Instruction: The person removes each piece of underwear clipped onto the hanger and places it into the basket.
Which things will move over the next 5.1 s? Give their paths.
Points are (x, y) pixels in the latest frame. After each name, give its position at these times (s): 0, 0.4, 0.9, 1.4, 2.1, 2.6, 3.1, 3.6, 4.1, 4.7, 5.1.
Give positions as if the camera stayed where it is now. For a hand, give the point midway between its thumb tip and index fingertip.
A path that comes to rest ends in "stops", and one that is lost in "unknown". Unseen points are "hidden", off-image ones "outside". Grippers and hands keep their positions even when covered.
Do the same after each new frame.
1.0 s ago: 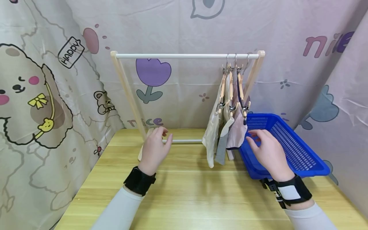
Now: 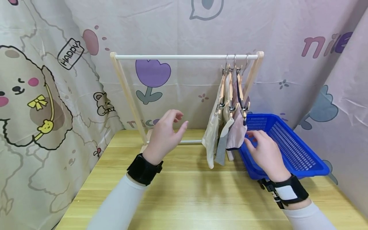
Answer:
wooden clip hanger: (223, 89) (223, 89) (223, 89) (223, 89) (223, 89) (222, 89) (222, 89) (223, 89) (222, 89) (218, 87) (214, 85)
cream boxer underwear: (212, 131) (212, 131) (212, 131) (212, 131) (213, 139) (209, 141) (211, 141) (212, 142) (211, 140) (212, 132) (210, 128)
left hand: (188, 120) (198, 117) (213, 114) (224, 111) (223, 110) (222, 109) (222, 108) (220, 106) (219, 105) (212, 101) (206, 99)

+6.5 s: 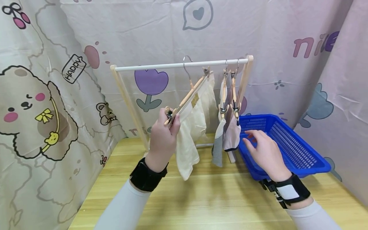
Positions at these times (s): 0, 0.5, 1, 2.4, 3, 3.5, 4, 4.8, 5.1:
wooden clip hanger: (190, 93) (180, 103) (175, 112) (166, 120) (163, 119) (160, 119) (167, 121) (172, 124) (170, 124)
cream boxer underwear: (191, 127) (184, 133) (178, 142) (172, 148) (168, 148) (167, 148) (171, 150) (174, 154) (172, 153)
left hand: (177, 115) (160, 129) (152, 141) (140, 146) (134, 144) (131, 144) (136, 146) (143, 149) (141, 148)
right hand: (249, 138) (247, 137) (246, 137) (253, 124) (255, 101) (243, 103) (216, 129) (199, 131) (202, 128)

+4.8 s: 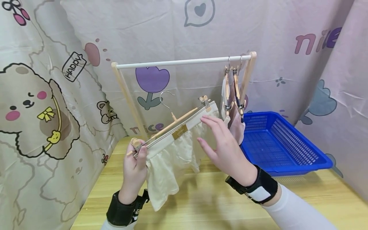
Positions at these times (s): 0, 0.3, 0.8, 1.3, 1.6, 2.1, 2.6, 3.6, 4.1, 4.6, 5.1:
wooden clip hanger: (175, 122) (174, 122) (171, 122) (173, 122) (176, 122) (179, 121) (182, 122) (186, 124) (189, 126) (191, 129) (191, 132)
cream boxer underwear: (178, 152) (176, 151) (176, 151) (178, 150) (182, 149) (185, 149) (188, 151) (191, 154) (193, 155) (195, 157) (195, 159)
left hand: (147, 147) (145, 146) (141, 145) (141, 143) (143, 143) (145, 141) (146, 138) (148, 130) (151, 132) (154, 136) (155, 138)
right hand: (202, 129) (205, 126) (211, 116) (218, 103) (220, 100) (222, 101) (226, 105) (236, 112) (239, 117) (242, 119) (240, 121)

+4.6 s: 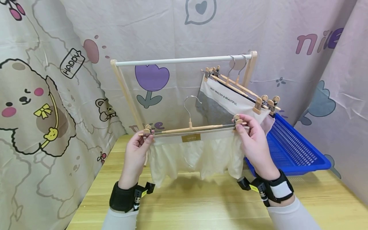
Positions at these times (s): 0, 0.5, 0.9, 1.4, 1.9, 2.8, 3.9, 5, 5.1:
wooden clip hanger: (191, 129) (191, 131) (192, 134) (190, 137) (190, 140) (191, 146) (188, 152) (186, 157) (186, 158)
cream boxer underwear: (194, 157) (194, 159) (195, 160) (193, 162) (196, 165) (200, 168) (201, 172) stops
left hand: (153, 135) (154, 137) (155, 140) (154, 142) (156, 148) (161, 157) (182, 151) (192, 159) (192, 160)
right hand: (242, 120) (240, 121) (239, 125) (236, 130) (236, 132) (235, 133) (228, 139) (223, 143) (223, 144)

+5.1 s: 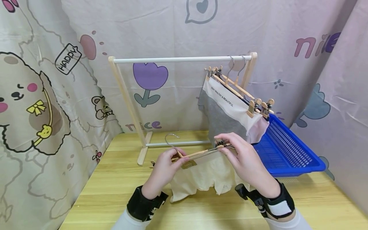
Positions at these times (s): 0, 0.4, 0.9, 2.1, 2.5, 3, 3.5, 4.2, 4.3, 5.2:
cream boxer underwear: (200, 175) (198, 175) (198, 174) (197, 174) (197, 174) (197, 174) (197, 190) (194, 191) stops
right hand: (222, 144) (221, 145) (219, 148) (219, 148) (219, 148) (219, 149) (220, 149) (219, 145) (219, 143) (190, 169)

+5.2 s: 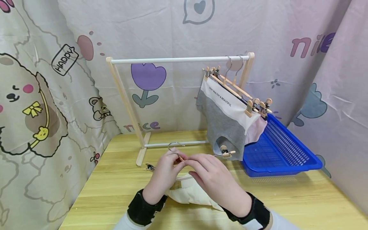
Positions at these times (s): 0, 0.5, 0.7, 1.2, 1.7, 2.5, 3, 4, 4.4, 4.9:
wooden clip hanger: (185, 162) (189, 163) (189, 164) (189, 165) (191, 164) (196, 160) (203, 158) (205, 158) stops
cream boxer underwear: (189, 193) (189, 193) (189, 193) (189, 193) (189, 193) (194, 188) (197, 186) stops
left hand: (189, 164) (192, 166) (193, 167) (191, 165) (177, 162) (172, 156) (172, 154) (174, 147) (177, 148) (178, 150)
right hand: (189, 169) (194, 168) (195, 168) (197, 168) (199, 166) (204, 164) (210, 162) (212, 163) (214, 162) (215, 161)

